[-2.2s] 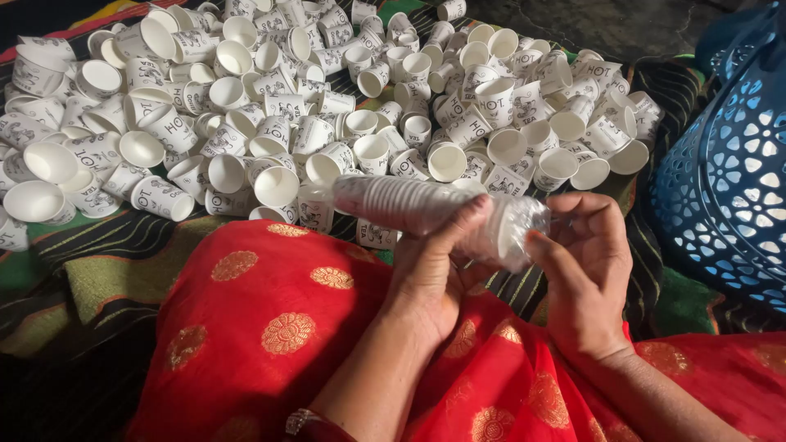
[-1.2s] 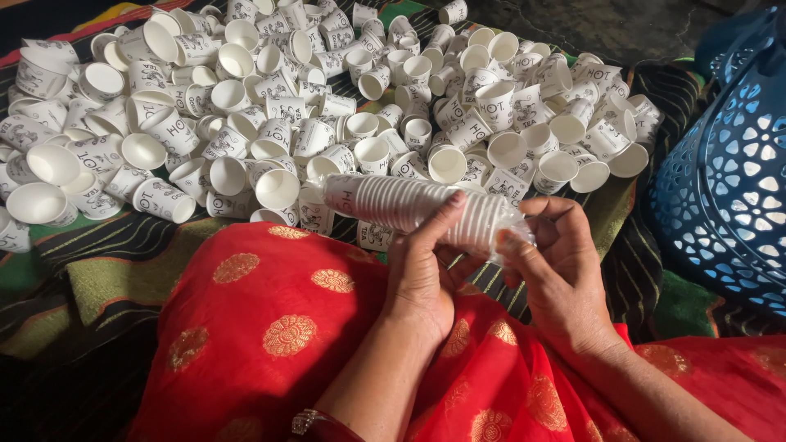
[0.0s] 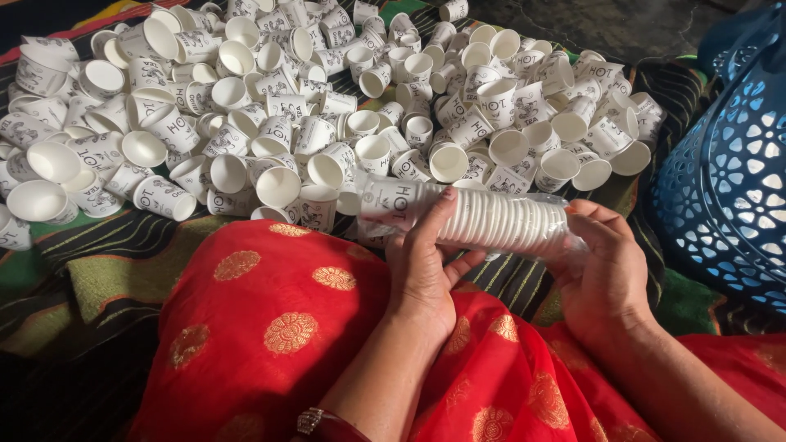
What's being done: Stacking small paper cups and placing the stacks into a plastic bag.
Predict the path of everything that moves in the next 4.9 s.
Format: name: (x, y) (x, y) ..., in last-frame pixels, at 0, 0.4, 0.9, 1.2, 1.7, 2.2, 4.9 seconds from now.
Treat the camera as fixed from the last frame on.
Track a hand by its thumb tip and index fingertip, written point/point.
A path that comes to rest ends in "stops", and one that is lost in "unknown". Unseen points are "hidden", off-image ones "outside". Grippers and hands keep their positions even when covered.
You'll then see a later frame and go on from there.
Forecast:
stack of paper cups in clear plastic sleeve: (467, 217) (454, 215) (449, 218) (453, 216) (454, 217) (461, 219) hidden
left hand: (449, 195)/(445, 204) (437, 195)/(434, 201) (439, 194)/(437, 200) (450, 198)/(434, 199) (455, 200)/(443, 197) (470, 205)/(459, 199) (527, 283)/(519, 250)
right hand: (577, 218)/(577, 205) (562, 204)/(542, 212) (543, 233)/(541, 219) (574, 206)/(569, 209) (556, 210)/(547, 209) (560, 212)/(543, 207) unknown

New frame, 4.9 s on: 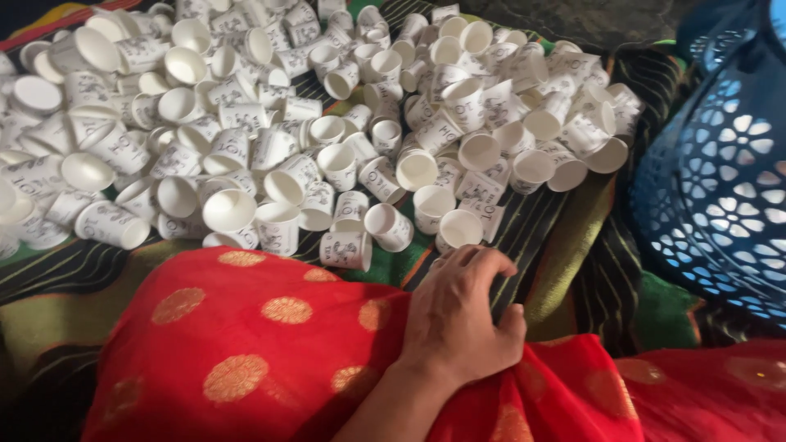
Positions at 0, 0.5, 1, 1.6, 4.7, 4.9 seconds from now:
blue perforated plastic basket: (718, 178) (718, 178) outside outside outside outside
left hand: (514, 306)/(504, 271) (617, 247)/(643, 171) outside outside (755, 210)/outside (627, 282)/(676, 175)

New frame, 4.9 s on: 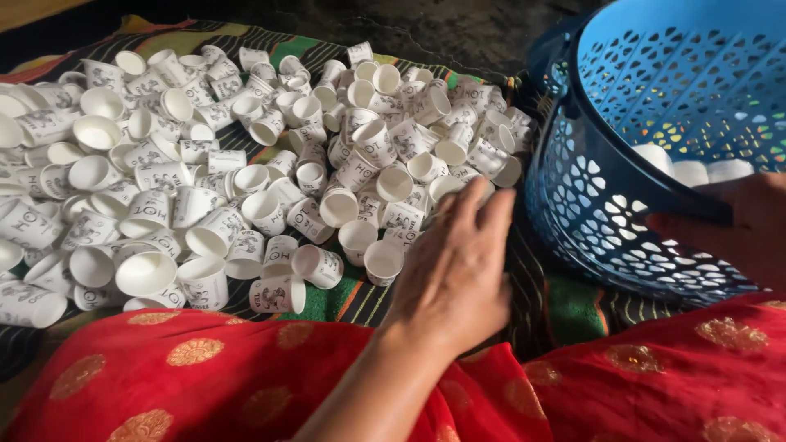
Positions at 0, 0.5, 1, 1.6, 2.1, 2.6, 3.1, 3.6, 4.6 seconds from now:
blue perforated plastic basket: (669, 153) (606, 179) (581, 172) stops
white printed paper cup: hidden hidden hidden (369, 272) (412, 300) (414, 309) (432, 289) (436, 288) (444, 290)
left hand: (487, 277)/(500, 185) (308, 279)/(295, 255) (175, 243)/(102, 240) (364, 296)/(349, 251) (411, 328)/(394, 279) (428, 321)/(403, 280) (344, 188)/(351, 181) (344, 177)/(348, 183) (393, 260)/(378, 258)
right hand: (660, 231)/(671, 222) (603, 192)/(633, 158) (405, 311)/(405, 298) (398, 305)/(403, 303) (412, 285)/(406, 300) (425, 276)/(415, 288) (438, 259)/(431, 269) (429, 262)/(428, 266) (443, 255)/(433, 263)

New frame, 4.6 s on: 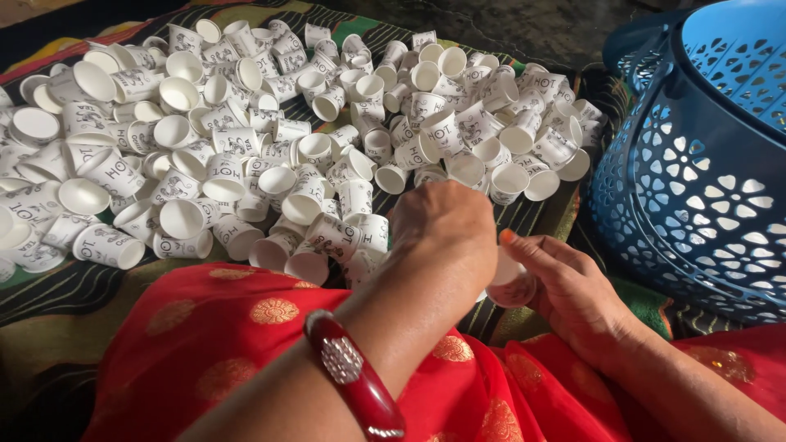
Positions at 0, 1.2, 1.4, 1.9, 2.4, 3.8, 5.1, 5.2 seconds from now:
white printed paper cup: (511, 277) (508, 262) (508, 260) (527, 268) (534, 269) (531, 265) hidden hidden
white printed paper cup: hidden (453, 209) (449, 201) (500, 223) (506, 245) (501, 243) (489, 250) (489, 250)
left hand: (465, 241)/(447, 238) (475, 225)/(431, 195) (478, 215)/(440, 189) (513, 217)/(487, 203) (484, 203)/(467, 217) (438, 230)/(442, 204) (420, 245)/(419, 239) (423, 243)/(423, 236)
right hand: (516, 241)/(499, 250) (514, 256)/(509, 231) (517, 252)/(515, 229) (540, 225)/(524, 225) (532, 231)/(530, 226) (531, 235)/(535, 223) (514, 244)/(523, 224) (515, 244)/(523, 225)

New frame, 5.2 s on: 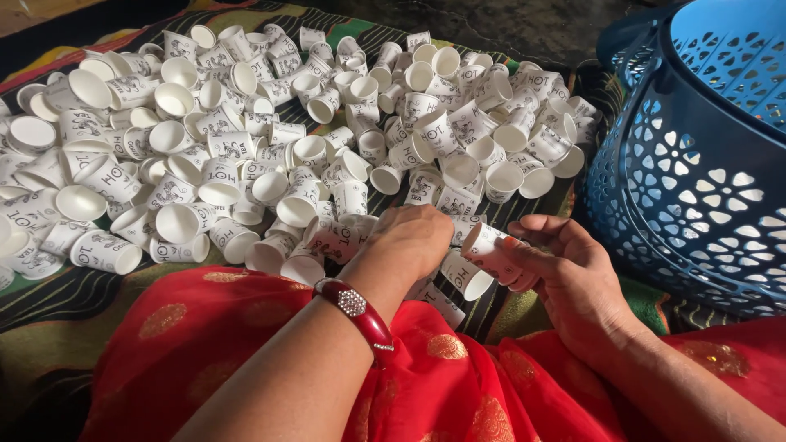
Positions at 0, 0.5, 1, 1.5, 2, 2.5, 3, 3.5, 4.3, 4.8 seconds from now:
white printed paper cup: hidden hidden (442, 191) (451, 208) (475, 214) (501, 245) (489, 241) (489, 243) (494, 243) (496, 255)
white printed paper cup: hidden hidden hidden hidden hidden hidden hidden hidden (438, 212) (435, 231)
left hand: (424, 244)/(424, 237) (421, 258)/(423, 236) (438, 219)/(423, 179) (487, 210)/(431, 191) (496, 203)/(447, 199) (490, 205)/(462, 227) (436, 209)/(429, 209) (417, 241)/(415, 247) (426, 229)/(426, 225) (436, 243)/(411, 210)
right hand: (516, 244)/(524, 225) (518, 244)/(524, 224) (523, 244)/(528, 223) (530, 240)/(529, 223) (527, 239)/(521, 222) (539, 222)/(522, 223) (521, 241)/(528, 224) (519, 243)/(526, 225) (523, 248)/(522, 225) (494, 284)/(492, 246)

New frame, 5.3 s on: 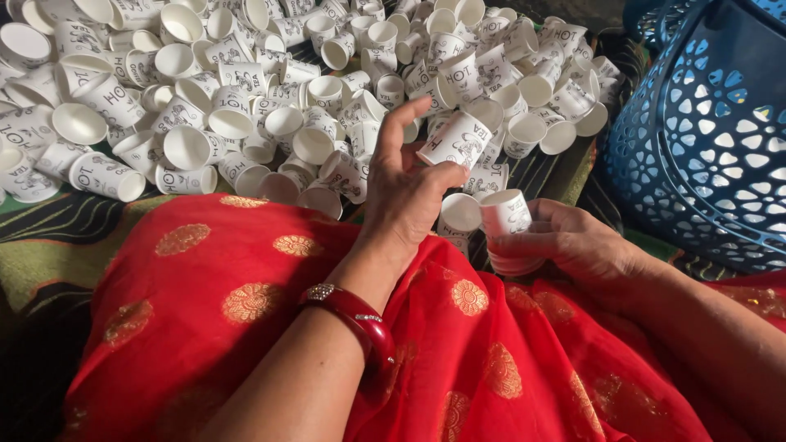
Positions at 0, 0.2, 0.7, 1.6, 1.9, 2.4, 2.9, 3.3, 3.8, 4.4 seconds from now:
white printed paper cup: (456, 141) (469, 143) (503, 188) (524, 234) (507, 240) (494, 231) (496, 226) (494, 228) (495, 226) hidden
white printed paper cup: (458, 219) (458, 219) (458, 219) (458, 219) (458, 219) (458, 219) (435, 188) (450, 176) (444, 137) (490, 194)
left hand: (462, 168)/(430, 108) (489, 175)/(466, 103) (537, 206)/(488, 157) (535, 226)/(516, 217) (442, 228)/(432, 192) (450, 258)/(434, 232) (453, 231)/(450, 222) (471, 188)/(435, 172) (474, 153)/(429, 139) (505, 226)/(483, 177)
right hand: (505, 233)/(501, 222) (499, 242)/(497, 223) (494, 242)/(498, 219) (494, 262)/(498, 239) (491, 268)/(487, 228) (478, 267)/(487, 224) (474, 263)/(485, 224) (478, 263)/(489, 222) (478, 263)/(489, 223) (482, 257)/(491, 223)

